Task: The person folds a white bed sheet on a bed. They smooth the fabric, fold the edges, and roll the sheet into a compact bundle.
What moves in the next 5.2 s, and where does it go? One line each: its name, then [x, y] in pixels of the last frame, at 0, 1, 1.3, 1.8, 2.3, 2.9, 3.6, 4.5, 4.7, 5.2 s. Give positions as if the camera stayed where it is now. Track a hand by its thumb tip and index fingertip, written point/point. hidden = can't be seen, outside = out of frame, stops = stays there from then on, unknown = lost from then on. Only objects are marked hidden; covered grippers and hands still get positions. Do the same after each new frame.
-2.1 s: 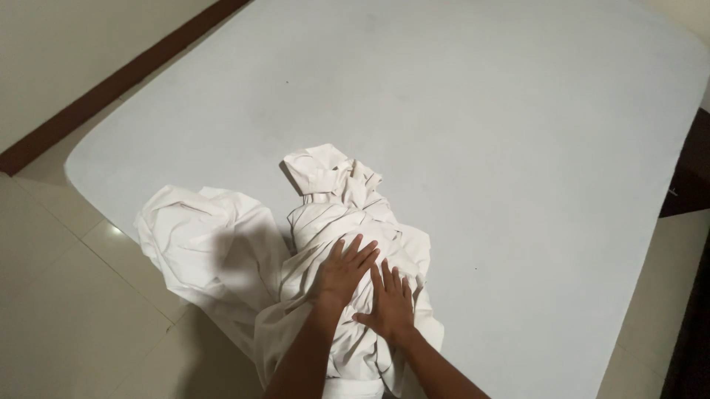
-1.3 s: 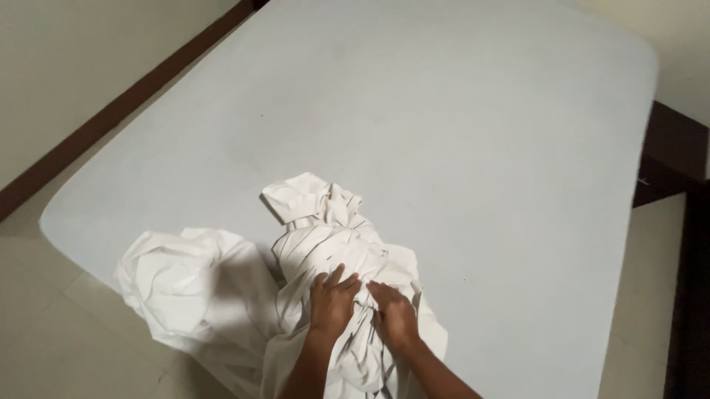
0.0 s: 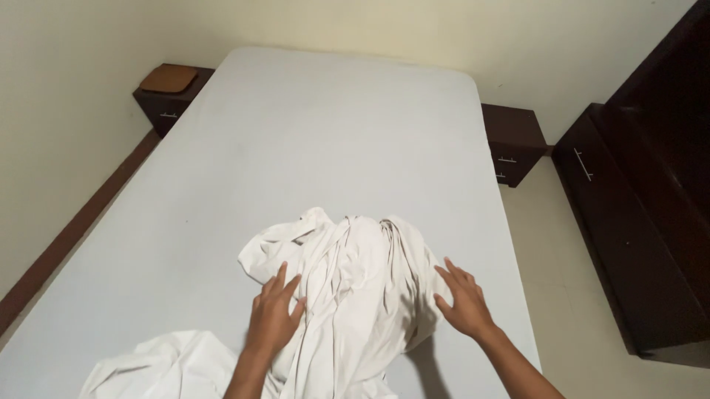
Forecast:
left hand: [304, 303]/[299, 278] [201, 393]/[197, 356] outside outside outside outside outside [22, 123]/[29, 107] [66, 97]/[73, 81] [179, 61]/[190, 51]
right hand: [436, 297]/[437, 267] [435, 376]/[444, 335] outside/[383, 356] outside/[258, 356] [122, 351]/[132, 307] [93, 269]/[99, 234] [72, 217]/[82, 188] [161, 156]/[176, 138] [178, 145]/[192, 129] [221, 130]/[236, 122]

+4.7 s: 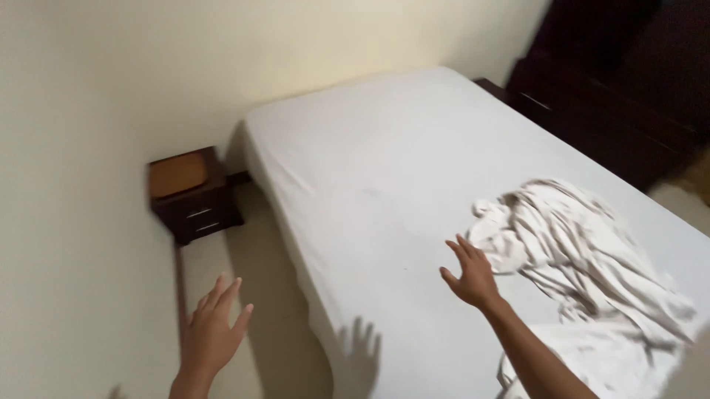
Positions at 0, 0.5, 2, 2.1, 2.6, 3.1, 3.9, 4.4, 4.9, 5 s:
crumpled white bed sheet: [588, 272] [588, 272] [588, 272] [588, 272] [588, 272] [598, 282] [580, 255] [567, 222] [554, 216] [546, 214]
left hand: [248, 309]/[236, 281] [285, 186]/[287, 169] [438, 162]/[449, 155] [433, 175]/[444, 168] [465, 208]/[485, 201] [461, 213]/[471, 209] [442, 168]/[449, 169] [416, 141]/[429, 140] [394, 137]/[408, 126] [391, 139]/[411, 124]
right hand: [442, 270]/[449, 241] [432, 229]/[449, 211] [492, 235]/[520, 230] [481, 234]/[506, 230] [472, 233]/[499, 225] [470, 227]/[484, 224] [454, 195]/[462, 188] [426, 169]/[450, 161] [401, 158]/[417, 141] [389, 148]/[404, 132]

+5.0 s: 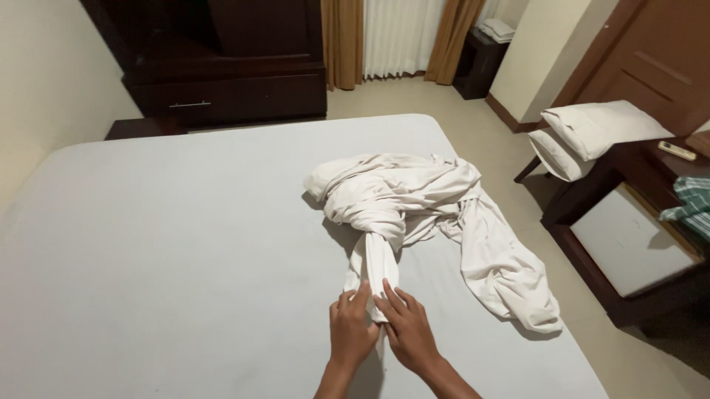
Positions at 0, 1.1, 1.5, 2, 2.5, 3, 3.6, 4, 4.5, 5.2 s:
crumpled white bed sheet: [413, 205] [399, 264] [381, 238] [395, 218] [382, 213] [380, 215] [378, 213] [374, 214] [372, 215] [363, 214]
left hand: [377, 316]/[370, 286] outside/[345, 389] [314, 393]/[323, 354] [300, 318]/[305, 295] [280, 321]/[283, 295] [277, 308]/[277, 290] [267, 318]/[254, 291] [262, 308]/[259, 289] [255, 322]/[253, 301] [247, 325]/[244, 300]
right hand: [385, 323]/[376, 298] outside/[361, 371] [350, 348]/[336, 333] [321, 307]/[308, 293] [321, 282]/[313, 273] [292, 302]/[281, 291] [304, 276]/[297, 269] [275, 301]/[266, 292] [303, 284]/[292, 273] [284, 298]/[264, 282]

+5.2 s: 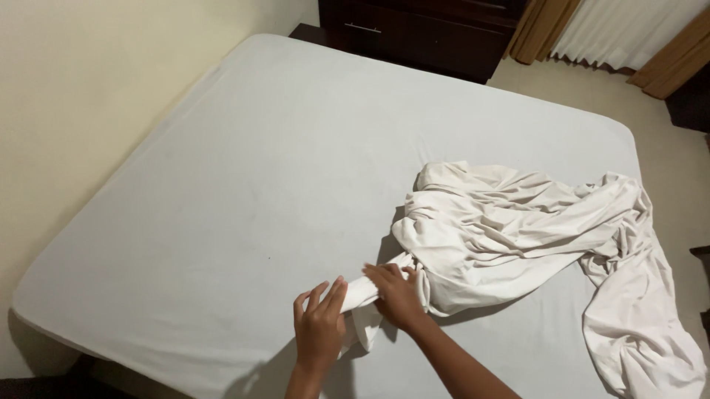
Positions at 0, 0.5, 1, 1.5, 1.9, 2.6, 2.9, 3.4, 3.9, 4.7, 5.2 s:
crumpled white bed sheet: [521, 241] [517, 242] [514, 242] [513, 241] [497, 243] [492, 247] [485, 248] [486, 252] [480, 253] [468, 253] [477, 255]
left hand: [335, 311]/[341, 284] [353, 312]/[340, 275] [329, 303]/[335, 285] [321, 307]/[321, 279] [312, 306]/[317, 281] [337, 313]/[325, 274] [310, 304]/[320, 279] [341, 315]/[327, 274] [313, 311]/[321, 280] [318, 299]/[327, 273] [327, 298]/[315, 269]
right hand: [380, 296]/[365, 271] [376, 288]/[357, 274] [377, 296]/[364, 273] [368, 281]/[354, 266] [339, 301]/[323, 285] [355, 283]/[334, 272] [354, 303]/[336, 276] [356, 294]/[342, 273] [374, 296]/[362, 275] [355, 295]/[343, 269] [384, 299]/[377, 276]

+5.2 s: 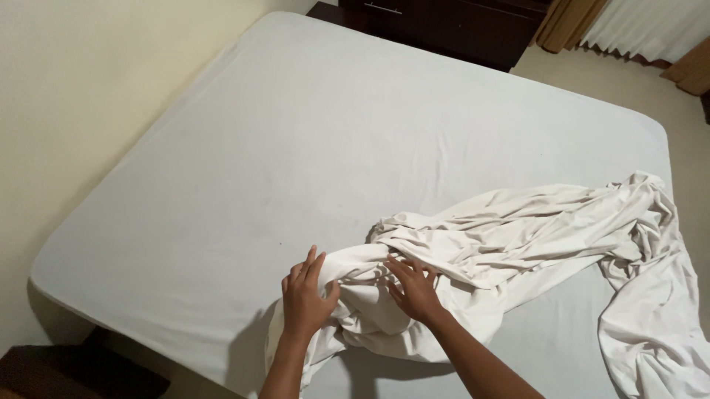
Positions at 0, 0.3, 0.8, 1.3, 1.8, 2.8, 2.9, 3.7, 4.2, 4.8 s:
crumpled white bed sheet: [494, 255] [499, 262] [507, 274] [511, 279] [507, 279] [502, 275] stops
left hand: [332, 286]/[322, 256] [354, 287]/[350, 265] [392, 296]/[390, 277] [408, 294]/[404, 269] [403, 278]/[404, 259] [395, 270]/[383, 242] [393, 282]/[382, 253] [385, 376]/[366, 344] outside outside
right hand: [390, 287]/[385, 264] [415, 298]/[411, 274] [430, 301]/[433, 276] [417, 305]/[427, 267] [435, 274]/[419, 242] [472, 272]/[480, 235] [488, 281]/[495, 245] [537, 317]/[543, 278] [562, 336]/[566, 297] [640, 385]/[641, 345]

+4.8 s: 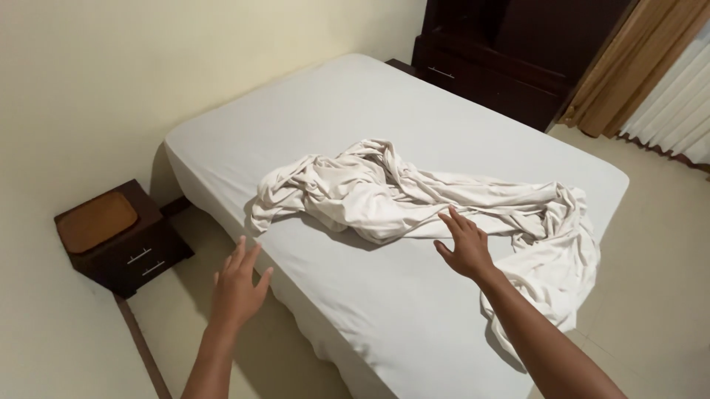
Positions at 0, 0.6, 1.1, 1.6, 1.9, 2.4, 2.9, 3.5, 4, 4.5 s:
left hand: [270, 272]/[259, 245] [329, 359]/[311, 327] [416, 355]/[398, 323] [484, 314]/[471, 283] [498, 295]/[488, 266] [569, 264]/[564, 237] [622, 239]/[619, 216] [646, 153]/[638, 136] [624, 118]/[618, 103] [603, 95]/[593, 82]
right hand: [436, 245]/[441, 214] [539, 300]/[542, 265] [631, 321]/[636, 288] [687, 342]/[696, 310] [707, 338]/outside outside outside outside outside [685, 91]/[682, 76]

